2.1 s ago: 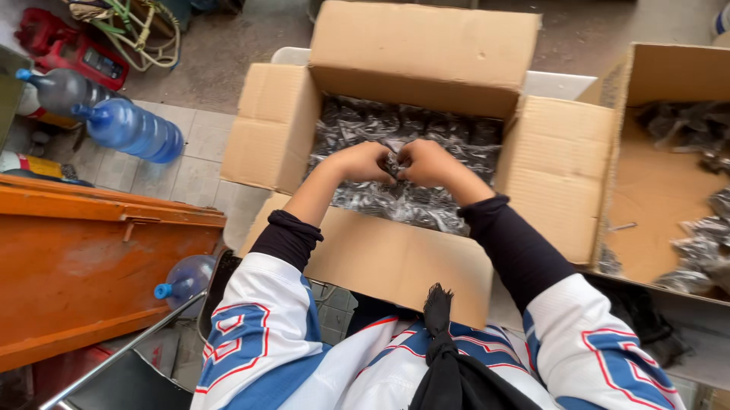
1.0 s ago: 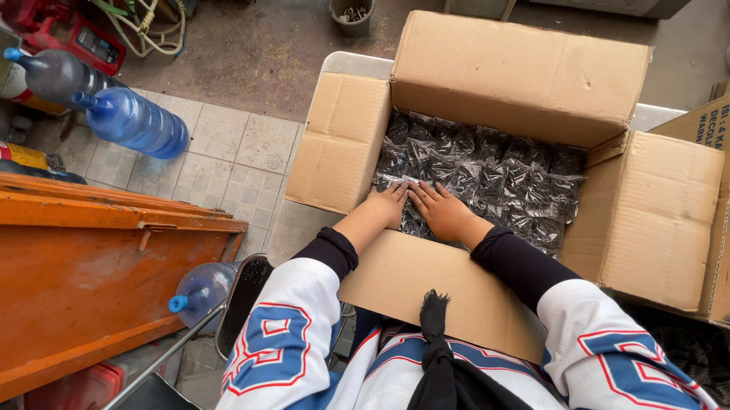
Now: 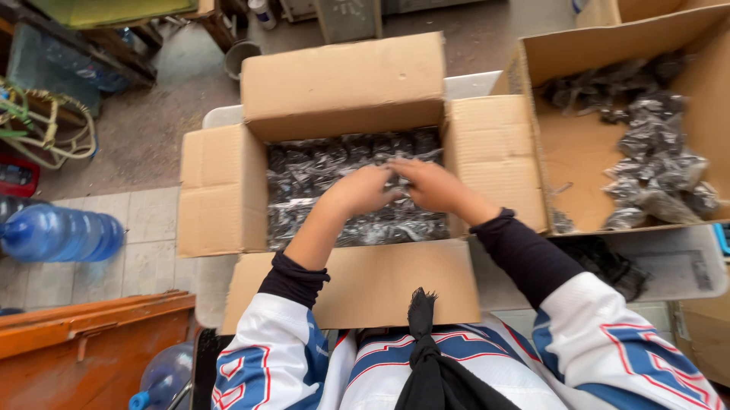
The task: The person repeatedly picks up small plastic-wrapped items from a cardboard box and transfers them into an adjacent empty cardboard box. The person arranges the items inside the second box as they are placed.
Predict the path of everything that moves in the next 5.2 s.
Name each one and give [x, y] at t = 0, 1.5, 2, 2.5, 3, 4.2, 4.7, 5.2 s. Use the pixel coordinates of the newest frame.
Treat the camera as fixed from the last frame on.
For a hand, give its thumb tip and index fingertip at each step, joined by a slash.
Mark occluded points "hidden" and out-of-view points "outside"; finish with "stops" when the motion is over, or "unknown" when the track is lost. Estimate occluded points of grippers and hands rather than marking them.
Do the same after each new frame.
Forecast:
plastic-wrapped packet of dark items: hidden [632, 164] [424, 174] [293, 239] [303, 248] [279, 249] stops
left hand: [401, 201]/[393, 188] [656, 187]/[641, 171] [422, 207]/[419, 184] [292, 251]/[291, 237] [293, 255]/[291, 249] [283, 255]/[276, 261] [448, 195]/[448, 180] [549, 189]/[548, 187]
right hand: [416, 194]/[390, 174] [632, 173]/[624, 171] [431, 198]/[419, 169] [291, 249]/[297, 241] [307, 249]/[308, 242] [325, 251]/[296, 253] [464, 190]/[448, 172] [562, 199]/[550, 191]

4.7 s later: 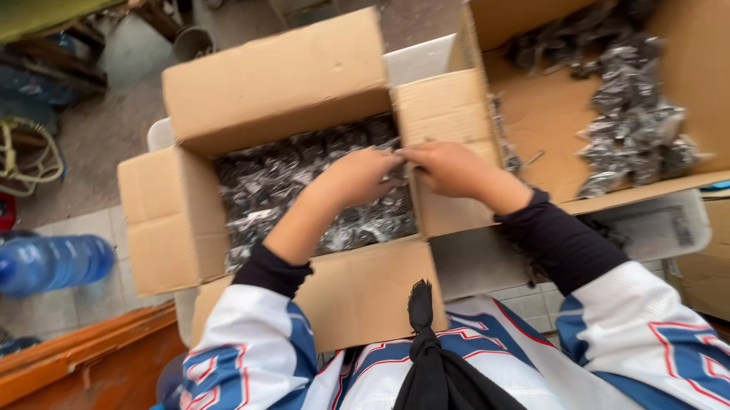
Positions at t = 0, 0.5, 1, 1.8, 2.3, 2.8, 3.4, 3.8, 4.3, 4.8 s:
plastic-wrapped packet of dark items: hidden hidden [507, 150] [466, 146] [267, 212] [280, 231] [288, 230] stops
left hand: [399, 190]/[399, 172] [517, 160]/[515, 157] [501, 152]/[501, 154] [472, 159]/[470, 127] [271, 229]/[274, 206] [269, 255]/[277, 234] [280, 253]/[285, 232] [279, 257]/[294, 229] [457, 169]/[454, 139] [516, 166]/[503, 152]
right hand: [420, 178]/[401, 161] [530, 169]/[519, 160] [497, 160]/[498, 154] [478, 155]/[482, 149] [275, 222]/[272, 219] [291, 233]/[275, 227] [293, 241]/[284, 226] [320, 241]/[290, 234] [478, 151]/[463, 142] [512, 156]/[506, 159]

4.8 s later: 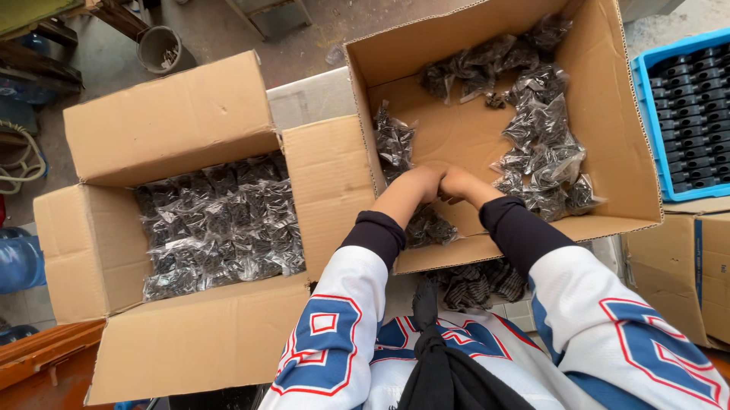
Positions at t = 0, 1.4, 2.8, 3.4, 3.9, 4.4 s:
plastic-wrapped packet of dark items: [439, 196] [237, 234] [233, 246] [241, 245] stops
left hand: [432, 194]/[422, 179] [238, 267]/[242, 239] [232, 270]/[228, 260] [241, 277]/[234, 259] [371, 200]/[370, 169] [420, 173]/[424, 167]
right hand: [433, 182]/[430, 183] [241, 255]/[248, 242] [248, 270]/[227, 262] [249, 272]/[232, 259] [382, 191]/[368, 185] [414, 171]/[411, 163]

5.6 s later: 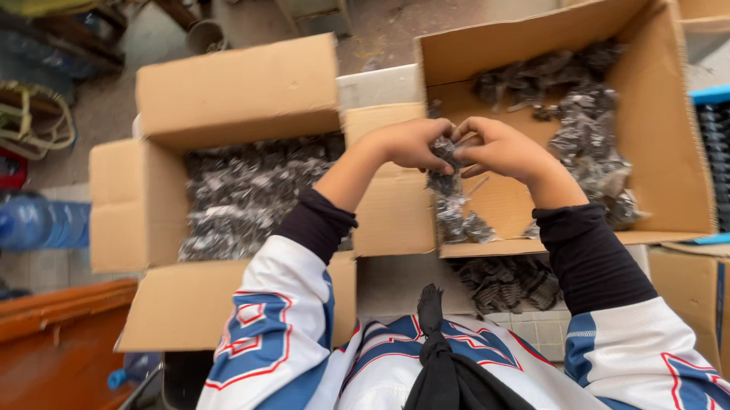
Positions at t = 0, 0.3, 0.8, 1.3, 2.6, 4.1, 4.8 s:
plastic-wrapped packet of dark items: [445, 156] [293, 198] [275, 232] [285, 234] [285, 234] [285, 234] hidden
plastic-wrapped packet of dark items: hidden hidden hidden hidden hidden [472, 165] [299, 217]
left hand: [451, 175]/[449, 147] [301, 231]/[299, 196] [258, 256]/[275, 241] [276, 247]/[293, 223] [479, 165]/[481, 161] [484, 181]/[474, 157] [299, 254]/[298, 207]
right hand: [455, 161]/[454, 149] [303, 222]/[303, 200] [308, 243]/[293, 245] [306, 239]/[289, 226] [487, 172]/[480, 158] [487, 149]/[486, 150] [291, 235]/[307, 217]

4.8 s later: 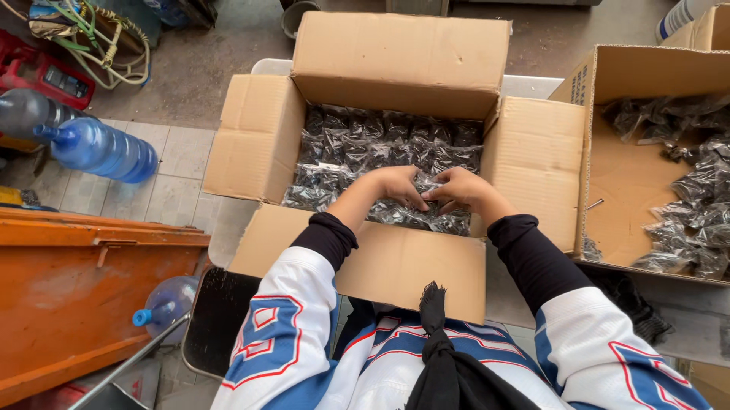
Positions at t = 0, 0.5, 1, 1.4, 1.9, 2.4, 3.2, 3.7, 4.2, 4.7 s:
plastic-wrapped packet of dark items: [427, 188] [411, 191] [420, 186] [420, 191] [420, 191] [420, 191] [420, 191] hidden hidden hidden
plastic-wrapped packet of dark items: hidden hidden hidden hidden hidden [582, 196] [617, 185] [594, 163] [436, 192] [434, 193]
left hand: [436, 219]/[427, 178] [391, 207]/[418, 188] [408, 183]/[409, 181] [397, 221]/[417, 194] [493, 186]/[502, 158] [602, 180]/[606, 175] [608, 206]/[599, 191] [583, 189]/[579, 154] [428, 211]/[444, 192] [430, 213]/[424, 197]
right hand: [423, 201]/[431, 190] [430, 220]/[415, 206] [418, 201]/[432, 191] [439, 217]/[423, 202] [520, 186]/[501, 165] [600, 190]/[598, 176] [615, 176]/[610, 179] [583, 171]/[588, 165] [448, 211]/[439, 204] [431, 195]/[449, 195]

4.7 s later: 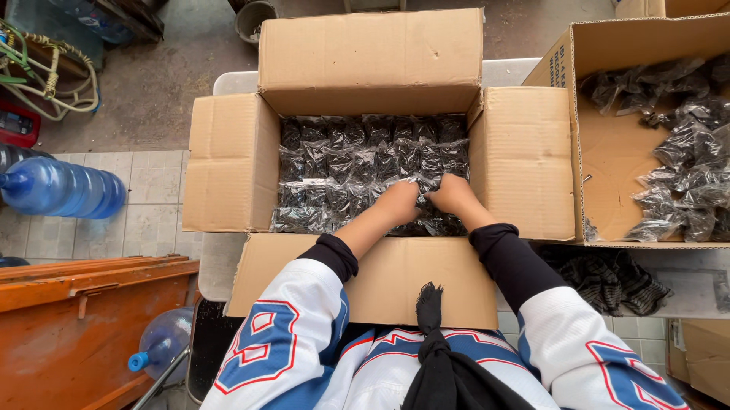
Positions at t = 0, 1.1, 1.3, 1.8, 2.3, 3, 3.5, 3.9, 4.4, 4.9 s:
plastic-wrapped packet of dark items: [427, 196] [433, 196] [449, 190] [449, 190] [449, 190] [449, 190] hidden hidden hidden hidden
plastic-wrapped packet of dark items: hidden hidden hidden [586, 175] [562, 173] [624, 140] [522, 166] [449, 178] [344, 204] [351, 220]
left hand: [425, 216]/[416, 200] [413, 224]/[419, 206] [418, 221]/[419, 209] [628, 148]/[611, 143] [562, 153]/[538, 156] [616, 142]/[632, 127] [547, 199]/[537, 151] [464, 208]/[458, 173] [337, 220]/[339, 192] [331, 234]/[347, 224]
right hand: [423, 197]/[440, 194] [443, 229]/[428, 205] [441, 230]/[439, 227] [616, 145]/[608, 122] [558, 156]/[555, 153] [620, 153]/[613, 136] [532, 175]/[521, 160] [455, 189]/[451, 177] [361, 205]/[349, 200] [371, 220]/[370, 222]

